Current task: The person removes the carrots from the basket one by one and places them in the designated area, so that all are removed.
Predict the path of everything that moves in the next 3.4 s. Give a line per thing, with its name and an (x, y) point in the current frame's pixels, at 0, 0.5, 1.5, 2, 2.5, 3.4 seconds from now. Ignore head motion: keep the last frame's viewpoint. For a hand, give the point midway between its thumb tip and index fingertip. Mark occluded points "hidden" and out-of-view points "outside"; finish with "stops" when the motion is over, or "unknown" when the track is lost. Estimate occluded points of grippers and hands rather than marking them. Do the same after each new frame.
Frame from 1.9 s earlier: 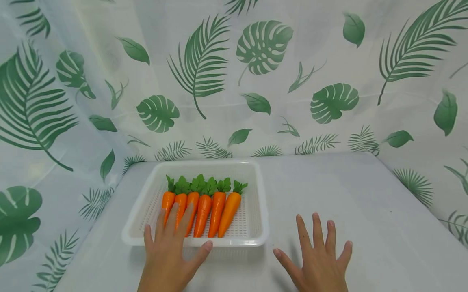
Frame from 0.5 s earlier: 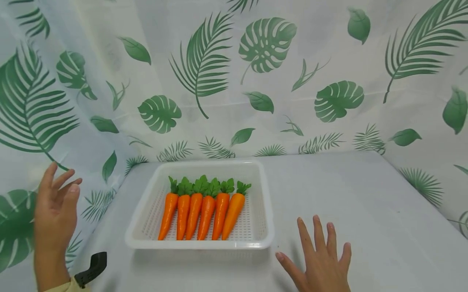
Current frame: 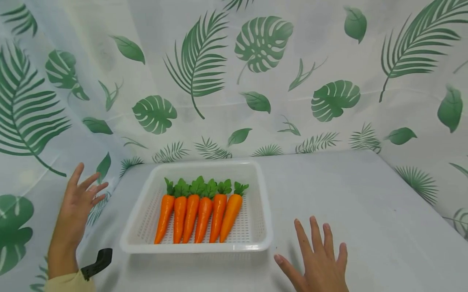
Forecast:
left hand: (100, 175) (130, 176) (155, 184) stops
right hand: (293, 238) (292, 239) (292, 239) (301, 228) (294, 201) (263, 180)

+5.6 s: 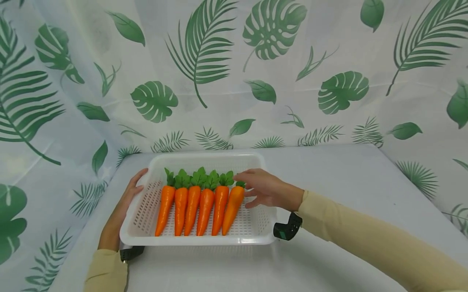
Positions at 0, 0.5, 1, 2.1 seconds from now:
right hand: (244, 178) (242, 179) (240, 179) (235, 183)

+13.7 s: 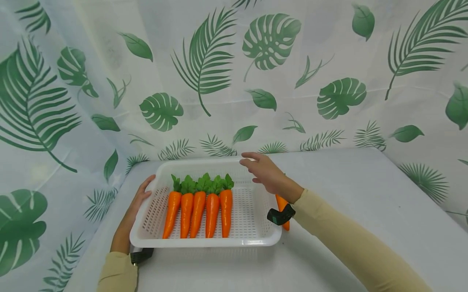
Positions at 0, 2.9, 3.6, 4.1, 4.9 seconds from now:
right hand: (249, 158) (226, 185) (225, 188) (224, 191) (224, 193)

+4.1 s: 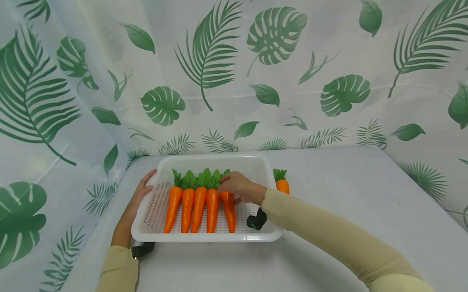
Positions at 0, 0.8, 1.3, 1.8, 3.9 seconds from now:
deep orange toy carrot: (229, 205) (228, 206) (228, 203) (228, 203) (228, 188)
right hand: (226, 187) (226, 189) (227, 190) (228, 189) (230, 174)

